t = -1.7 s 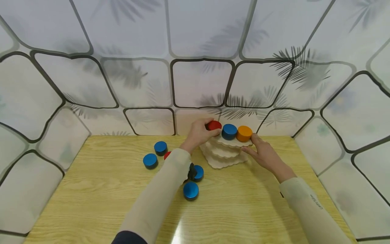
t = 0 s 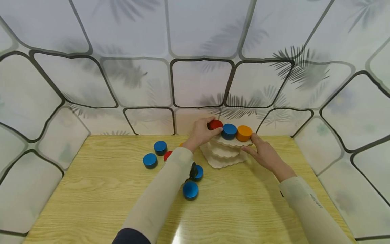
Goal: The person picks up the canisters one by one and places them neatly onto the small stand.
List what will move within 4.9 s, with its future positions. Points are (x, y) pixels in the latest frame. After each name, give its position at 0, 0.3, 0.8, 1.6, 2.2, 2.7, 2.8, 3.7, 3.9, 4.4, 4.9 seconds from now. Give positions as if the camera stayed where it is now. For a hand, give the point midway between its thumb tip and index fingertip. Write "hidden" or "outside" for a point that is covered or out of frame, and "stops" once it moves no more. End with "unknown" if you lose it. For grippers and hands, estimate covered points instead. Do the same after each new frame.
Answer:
left hand: (218, 122) (219, 122) (218, 122) (195, 132) (182, 151) (181, 164) (181, 165) (182, 171) stops

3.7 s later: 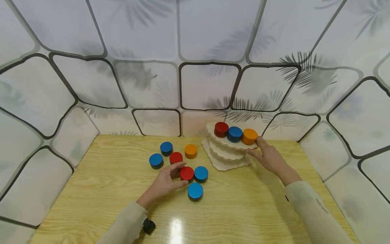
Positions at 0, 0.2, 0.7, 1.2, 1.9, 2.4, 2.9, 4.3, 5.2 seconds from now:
red round canister: (186, 174) (186, 174) (186, 174) (187, 175) (187, 172) (189, 162) (194, 148) (205, 127) (209, 124)
left hand: (187, 172) (187, 172) (187, 173) (187, 173) (187, 170) (188, 160) (194, 146) (205, 125) (208, 122)

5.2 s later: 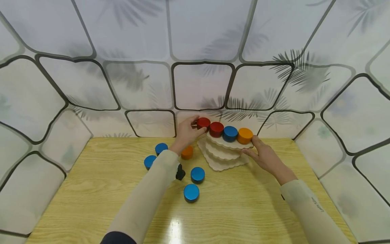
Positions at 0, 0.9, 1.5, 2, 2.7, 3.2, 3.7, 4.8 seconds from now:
left hand: (203, 122) (204, 122) (203, 123) (199, 128) (190, 149) (187, 165) (189, 176) (193, 187)

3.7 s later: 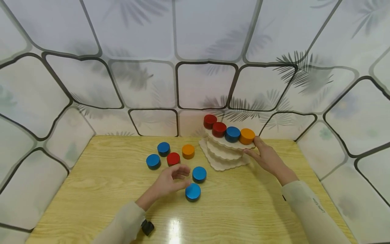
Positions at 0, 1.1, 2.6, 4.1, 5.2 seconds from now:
blue round canister: (193, 192) (193, 192) (194, 193) (220, 166) (226, 158)
left hand: (190, 175) (195, 187) (197, 191) (223, 165) (229, 156)

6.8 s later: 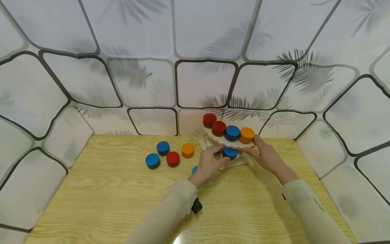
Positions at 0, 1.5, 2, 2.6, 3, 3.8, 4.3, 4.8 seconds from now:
left hand: (227, 152) (227, 152) (216, 155) (205, 163) (202, 168) (200, 171) stops

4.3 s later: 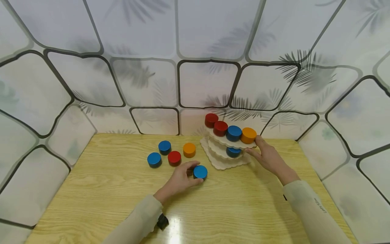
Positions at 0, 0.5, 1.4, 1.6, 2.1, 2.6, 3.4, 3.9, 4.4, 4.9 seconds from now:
blue round canister: (200, 173) (200, 173) (200, 171) (201, 170) (206, 166) (209, 161) (212, 155) (213, 153) (215, 151) (217, 150)
left hand: (201, 171) (201, 171) (201, 170) (202, 168) (207, 164) (209, 158) (213, 152) (214, 151) (215, 149) (217, 148)

